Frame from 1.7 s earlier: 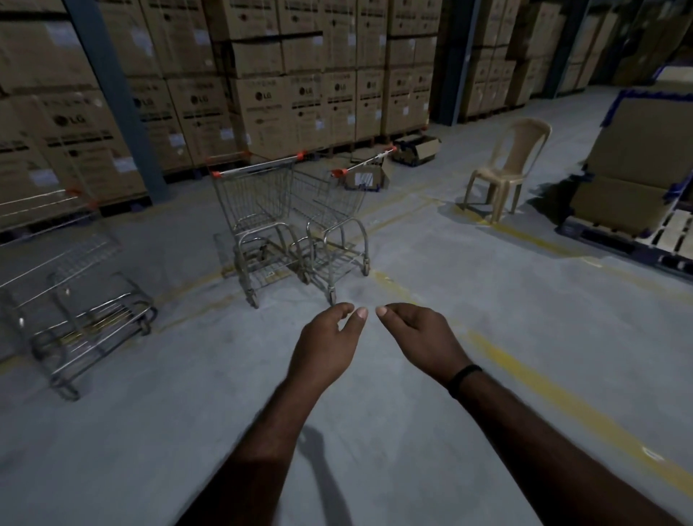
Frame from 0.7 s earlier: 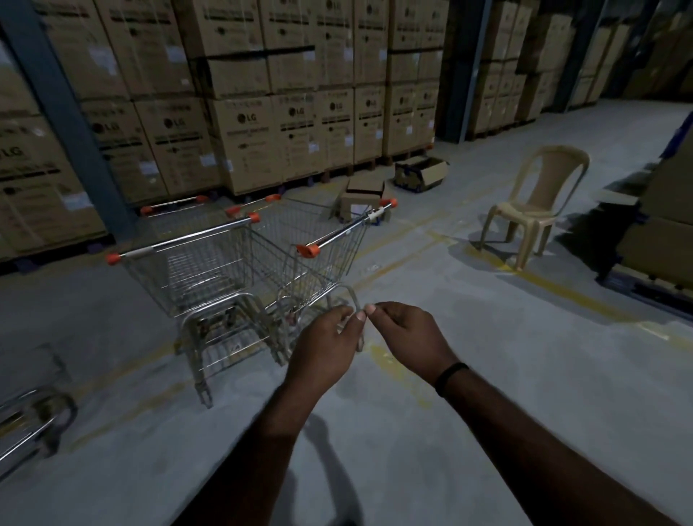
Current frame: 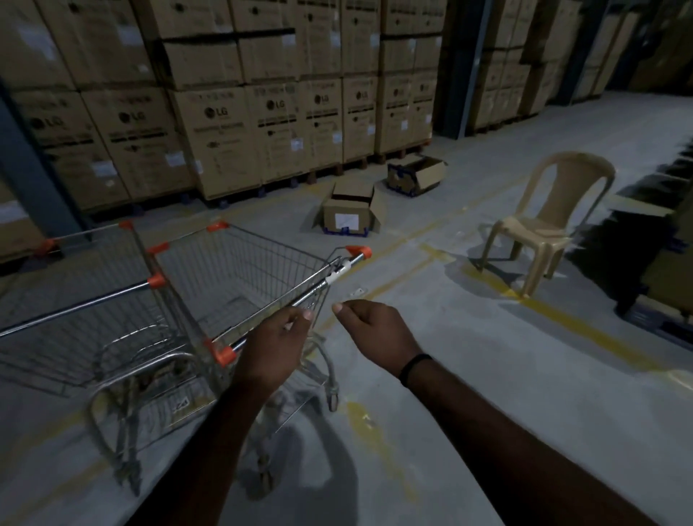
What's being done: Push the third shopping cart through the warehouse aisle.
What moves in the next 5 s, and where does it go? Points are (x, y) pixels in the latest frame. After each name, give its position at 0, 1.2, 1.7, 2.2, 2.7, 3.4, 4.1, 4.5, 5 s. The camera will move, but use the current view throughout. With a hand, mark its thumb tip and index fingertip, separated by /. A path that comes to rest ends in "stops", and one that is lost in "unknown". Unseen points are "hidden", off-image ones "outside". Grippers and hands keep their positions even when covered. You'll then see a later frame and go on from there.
metal shopping cart with orange corners: (249, 309) (245, 303) (244, 318) (274, 322) (317, 340) (352, 441) outside outside outside
left hand: (309, 310)/(311, 321) (286, 284)/(279, 299) (312, 286)/(300, 297) (370, 284)/(357, 302) (454, 308)/(435, 323) (538, 337)/(524, 365) (618, 450)/(612, 488) outside outside
right hand: (335, 302)/(351, 333) (310, 276)/(306, 270) (333, 275)/(327, 274) (382, 275)/(368, 273) (465, 286)/(445, 290) (519, 309)/(489, 315) (563, 401)/(529, 410) (573, 487)/(539, 494) outside

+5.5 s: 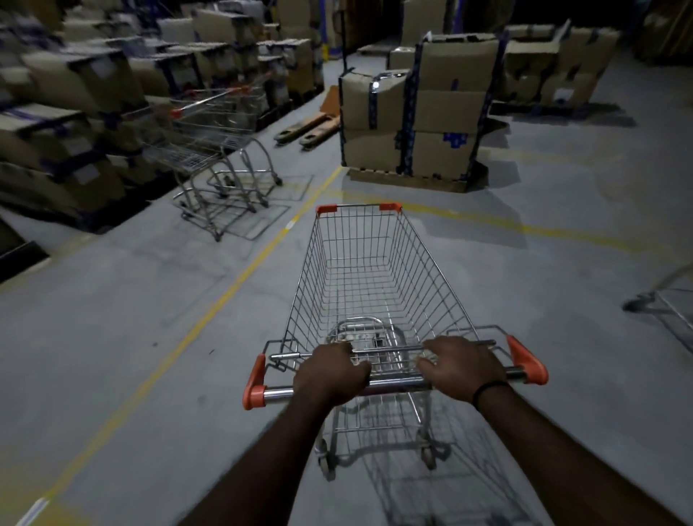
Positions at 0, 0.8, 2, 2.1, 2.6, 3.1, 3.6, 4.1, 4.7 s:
metal shopping cart with orange corners: (370, 302) (295, 198) (212, 142) (203, 140) (171, 130) (151, 117) (122, 115) (101, 116) (100, 113)
left hand: (371, 362)/(352, 355) (303, 231)/(294, 237) (230, 163)/(224, 172) (223, 161)/(217, 170) (188, 149)/(182, 157) (158, 138)/(151, 145) (131, 135)/(127, 142) (113, 132)/(111, 141) (109, 130)/(109, 140)
right hand: (416, 357)/(423, 347) (333, 221)/(338, 221) (247, 151)/(249, 156) (239, 148)/(241, 153) (205, 141)/(206, 144) (174, 129)/(182, 138) (148, 126)/(153, 132) (130, 124)/(135, 128) (126, 122)/(132, 129)

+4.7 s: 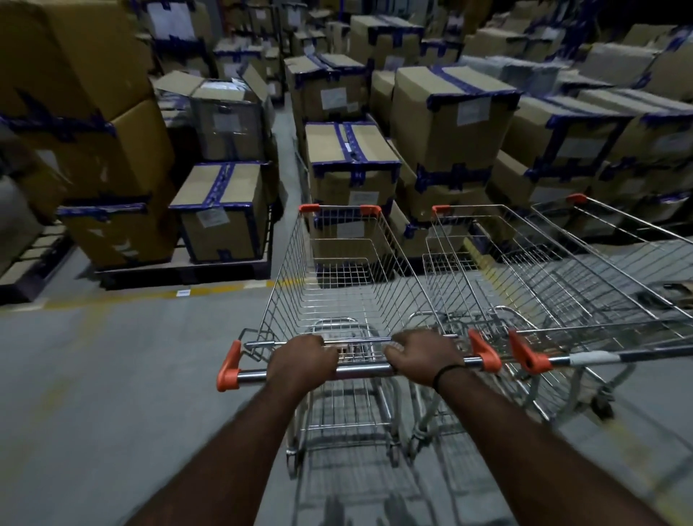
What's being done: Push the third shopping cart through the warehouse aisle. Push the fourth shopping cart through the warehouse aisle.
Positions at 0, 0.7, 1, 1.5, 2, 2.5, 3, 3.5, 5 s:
metal shopping cart with orange corners: (346, 302) (395, 336) (398, 356) stops
left hand: (334, 346)/(322, 353) (353, 366)/(325, 355) (289, 437)/(258, 425) unknown
right hand: (384, 345)/(393, 339) (378, 360)/(380, 353) (315, 426)/(314, 404) unknown

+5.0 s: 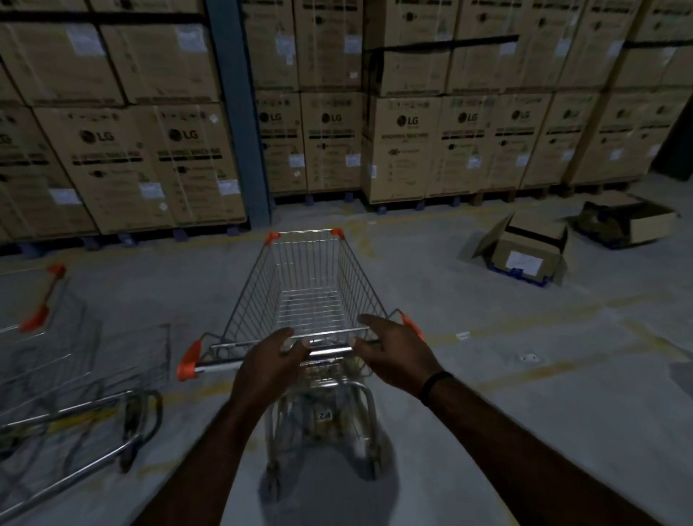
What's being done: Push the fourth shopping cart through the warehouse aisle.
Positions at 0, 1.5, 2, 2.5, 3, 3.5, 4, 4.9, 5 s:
metal shopping cart with orange corners: (309, 314) (302, 341) (298, 410) outside outside outside hidden hidden hidden
left hand: (309, 339)/(293, 333) (390, 370)/(339, 390) (506, 496)/(421, 503) outside outside unknown
right hand: (351, 339)/(359, 316) (398, 367)/(387, 357) (487, 455)/(446, 427) outside outside outside unknown

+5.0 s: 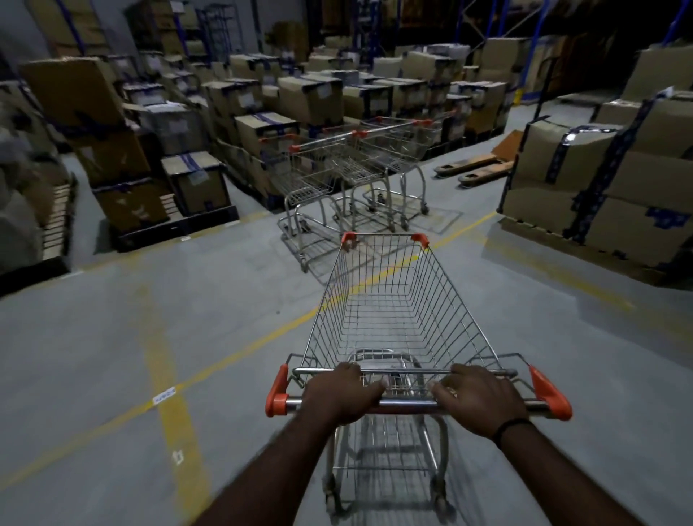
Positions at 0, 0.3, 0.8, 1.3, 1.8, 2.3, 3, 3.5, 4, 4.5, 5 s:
metal shopping cart with orange corners: (392, 328) (375, 284) (329, 229) (293, 200) (282, 175) (265, 163) (241, 149) stops
left hand: (388, 378)/(358, 370) (373, 325)/(347, 324) (334, 258)/(318, 270) (302, 219)/(292, 230) (285, 189)/(274, 199) (265, 175)/(255, 181) (242, 158)/(236, 168) (241, 156)/(233, 163) (241, 154)/(234, 162) (240, 154)/(236, 163) (238, 158)/(233, 168)
right hand: (430, 380)/(440, 388) (409, 320)/(414, 329) (360, 248)/(369, 262) (325, 215)/(333, 222) (303, 185)/(313, 196) (282, 170)/(291, 181) (258, 154)/(266, 166) stops

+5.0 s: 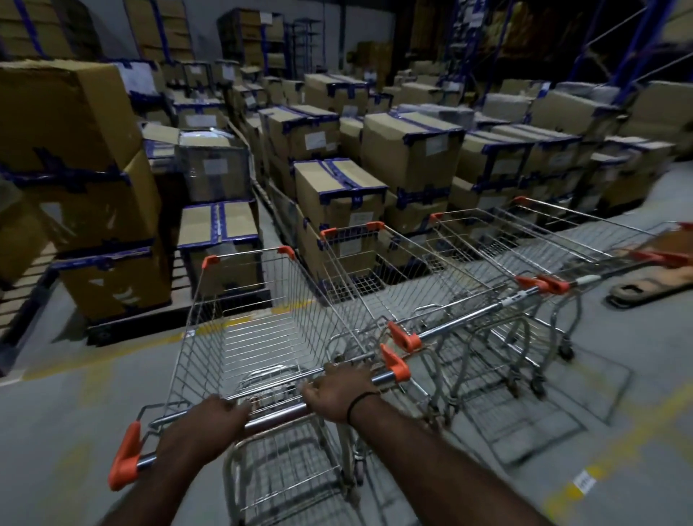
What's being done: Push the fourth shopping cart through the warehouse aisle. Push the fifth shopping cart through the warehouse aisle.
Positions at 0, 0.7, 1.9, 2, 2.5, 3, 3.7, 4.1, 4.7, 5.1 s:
metal shopping cart with orange corners: (258, 352) (272, 380) hidden hidden hidden hidden hidden hidden hidden hidden
left hand: (249, 397)/(227, 434) (264, 410)/(257, 393) unknown
right hand: (301, 384)/(319, 382) (287, 429)/(312, 425) unknown

